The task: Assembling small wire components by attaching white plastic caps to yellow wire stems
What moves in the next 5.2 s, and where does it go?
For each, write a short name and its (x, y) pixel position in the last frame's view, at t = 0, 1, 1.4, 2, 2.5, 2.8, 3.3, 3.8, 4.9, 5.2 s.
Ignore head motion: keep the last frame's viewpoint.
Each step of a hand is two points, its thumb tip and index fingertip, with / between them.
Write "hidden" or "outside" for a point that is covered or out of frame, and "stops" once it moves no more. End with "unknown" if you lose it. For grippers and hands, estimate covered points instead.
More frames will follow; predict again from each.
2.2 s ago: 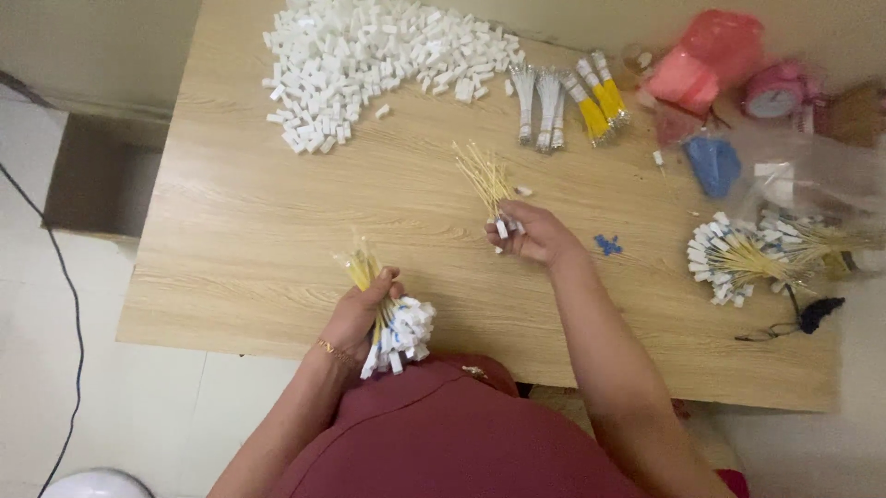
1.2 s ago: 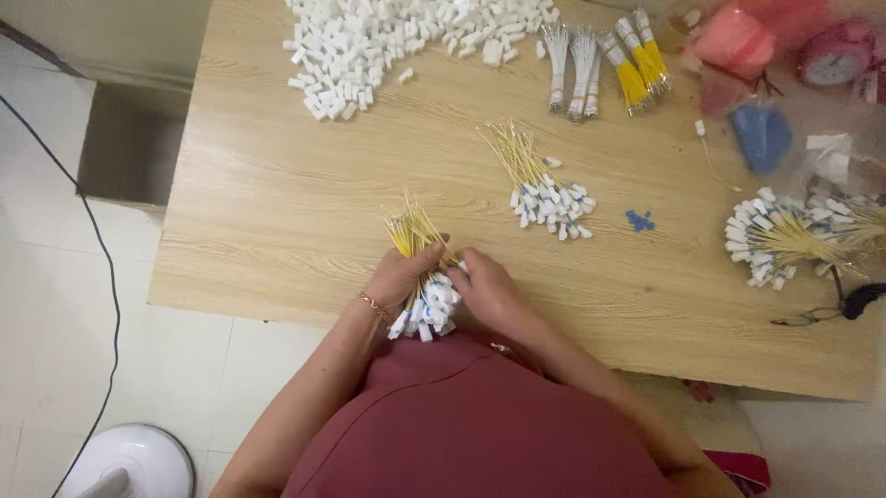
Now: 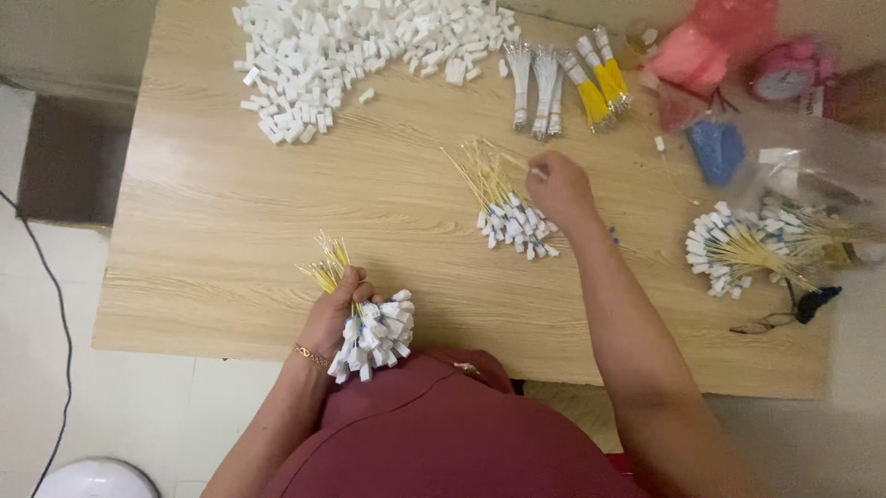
large bundle of white-capped yellow wires: (363, 317) (357, 326) (358, 326) (359, 323) (356, 322) (357, 322) (371, 315) (390, 315) (368, 318) (366, 319)
small bunch of white-capped yellow wires: (504, 205) (497, 195) (525, 190) (495, 216) (476, 237) (464, 238) (419, 282) hidden hidden hidden
left hand: (354, 267)/(366, 275) (352, 272)/(362, 286) (352, 274)/(362, 286) (354, 273)/(362, 286) (351, 273)/(362, 284) (350, 274)/(360, 284) (400, 279)/(403, 280) (423, 299)/(406, 286) (367, 270)/(378, 275) (366, 271)/(375, 277)
right hand: (530, 178)/(532, 166) (481, 213)/(500, 201) (514, 189)/(517, 193) (480, 201)/(461, 214) (488, 214)/(477, 212) (454, 222)/(438, 231) (400, 246)/(386, 262) (390, 280)/(375, 271) (499, 226)/(500, 227) (476, 218)/(506, 205)

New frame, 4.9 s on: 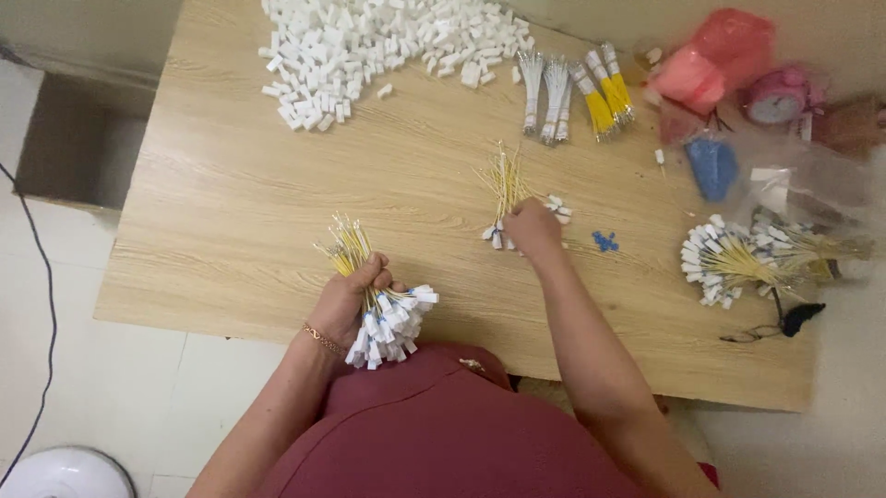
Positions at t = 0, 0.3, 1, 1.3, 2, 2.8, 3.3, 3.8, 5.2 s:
small bunch of white-capped yellow wires: (508, 210) (504, 208) (478, 237) (478, 237) (470, 241) (471, 249) (468, 251) (468, 247) (478, 252)
right hand: (507, 222)/(508, 224) (485, 214)/(515, 203) (506, 227)/(508, 212) (517, 235)/(515, 230) (463, 243)/(489, 232) (506, 231)/(505, 219) (486, 260)/(493, 249) (476, 253)/(494, 255) (463, 242)/(460, 258)

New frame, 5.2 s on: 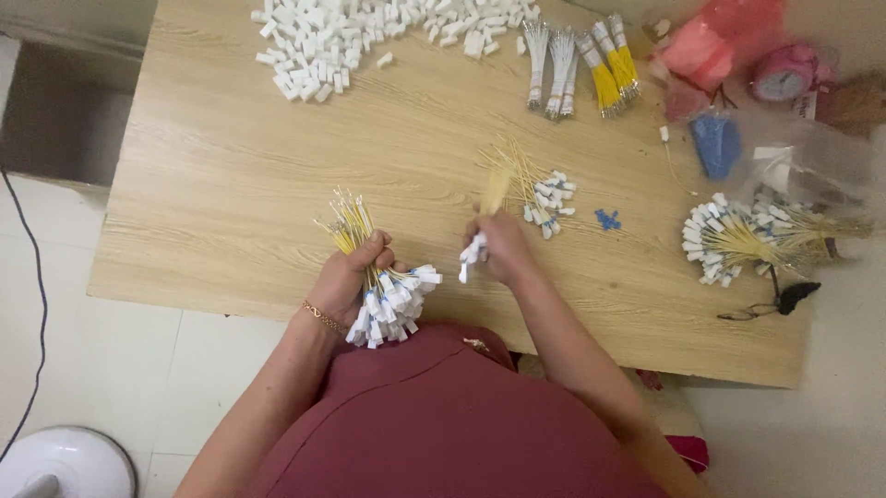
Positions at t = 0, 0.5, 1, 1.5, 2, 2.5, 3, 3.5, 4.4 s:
large bundle of white-capped yellow wires: (379, 278) (378, 279) (379, 279) (378, 278) (376, 274) (415, 276) (398, 273) (421, 302) (401, 281)
small bunch of white-capped yellow wires: (483, 228) (484, 215) (493, 209) (483, 205) (476, 210) (438, 263) hidden hidden hidden
left hand: (383, 233)/(391, 241) (382, 233)/(391, 239) (384, 232)/(392, 240) (381, 231)/(389, 238) (389, 225)/(392, 235) (440, 260)/(430, 245) (404, 228)/(413, 231) (432, 262)/(440, 260) (422, 244)/(419, 263)
right hand: (468, 219)/(464, 235) (481, 203)/(470, 206) (505, 193)/(484, 195) (490, 187)/(474, 195) (496, 173)/(485, 173) (419, 245)/(407, 228) (442, 216)/(437, 198) (401, 181)/(365, 218) (451, 144)/(433, 147)

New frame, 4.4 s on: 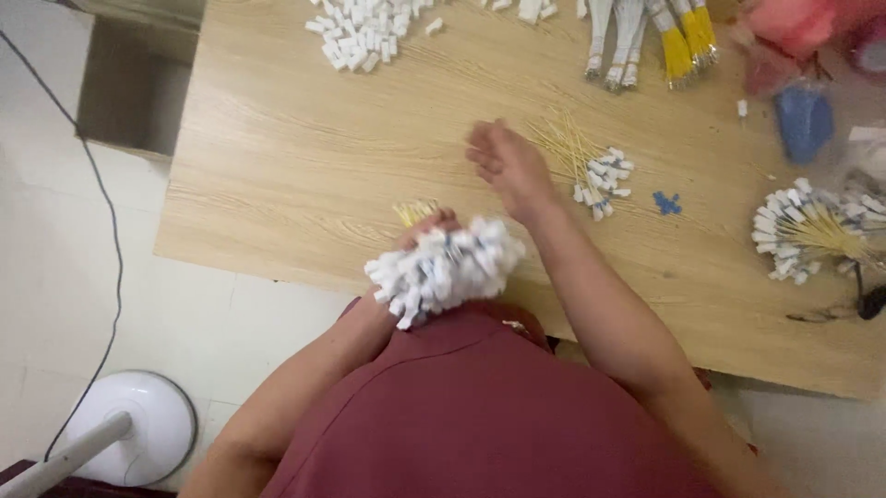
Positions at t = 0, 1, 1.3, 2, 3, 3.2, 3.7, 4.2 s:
large bundle of white-capped yellow wires: (440, 263) (411, 240) (413, 248) (421, 249) (425, 248) (426, 251) (420, 252) (417, 246)
small bunch of white-capped yellow wires: (590, 169) (590, 169) (592, 160) (623, 159) (660, 134) (584, 162) (560, 166) (550, 165)
left hand: (464, 226)/(459, 245) (439, 234)/(440, 247) (415, 231)/(418, 244) (397, 237)/(405, 247) (409, 248)/(420, 255) (454, 203)/(468, 212) (433, 204)/(449, 210) (423, 200)/(437, 215)
right hand: (499, 121)/(479, 125) (532, 187)/(546, 181) (573, 176)/(608, 145) (619, 154)/(619, 161) (656, 120)/(641, 127) (580, 141)/(559, 156) (566, 136)/(558, 136) (564, 134)/(558, 131)

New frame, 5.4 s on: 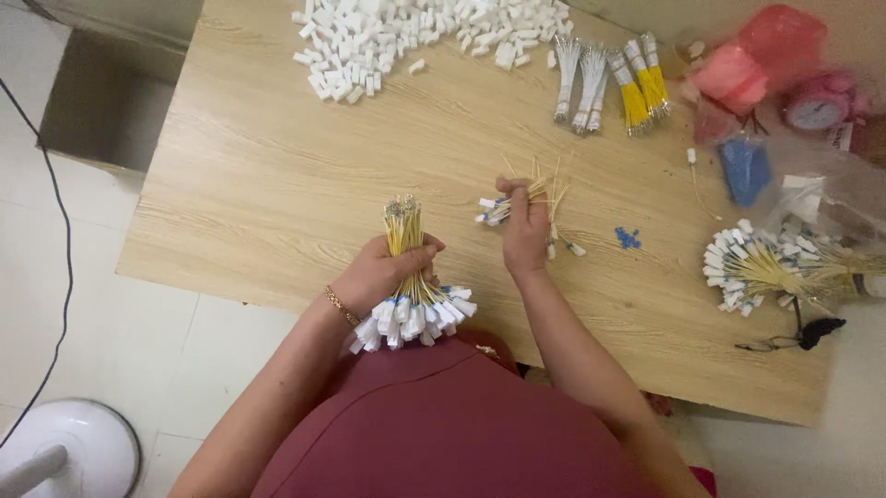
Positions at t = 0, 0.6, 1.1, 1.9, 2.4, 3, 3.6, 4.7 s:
large bundle of white-capped yellow wires: (410, 282) (412, 282) (427, 282) (387, 253) (375, 251) (375, 259) (379, 265) (389, 271)
small bunch of white-capped yellow wires: (509, 203) (505, 211) (455, 265) hidden hidden hidden hidden hidden
small bunch of white-capped yellow wires: (554, 224) (554, 224) (554, 224) (554, 224) (554, 224) (536, 217) (571, 217) (545, 211)
left hand: (435, 250)/(438, 246) (435, 249)/(438, 249) (447, 252)/(444, 260) (398, 211)/(403, 221) (383, 215)/(391, 222) (362, 218)/(373, 221) (362, 219)/(375, 219) (371, 222)/(385, 222)
right hand: (521, 187)/(506, 189) (513, 193)/(508, 191) (452, 231)/(439, 224) (596, 262)/(536, 268) (586, 269)/(560, 278) (526, 208)/(562, 213) (565, 206)/(552, 213) (547, 193)/(545, 194)

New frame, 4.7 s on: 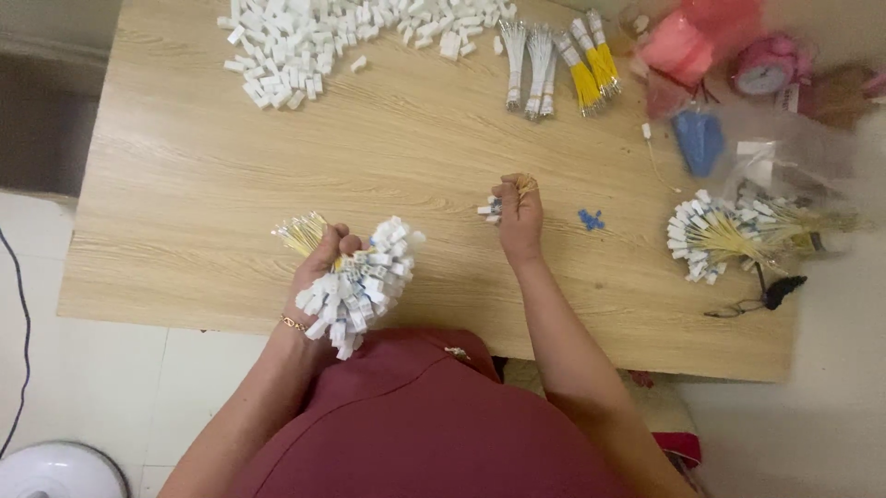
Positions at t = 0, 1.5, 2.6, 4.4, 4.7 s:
large bundle of white-capped yellow wires: (353, 278) (396, 284) (393, 233) hidden (485, 163)
left hand: (329, 229)/(344, 228) (429, 232)/(424, 240) (385, 173)/(396, 190) unknown
right hand: (507, 181)/(505, 182) (414, 226)/(413, 177) (531, 173)/(520, 158) outside/(665, 8) outside/(656, 4)

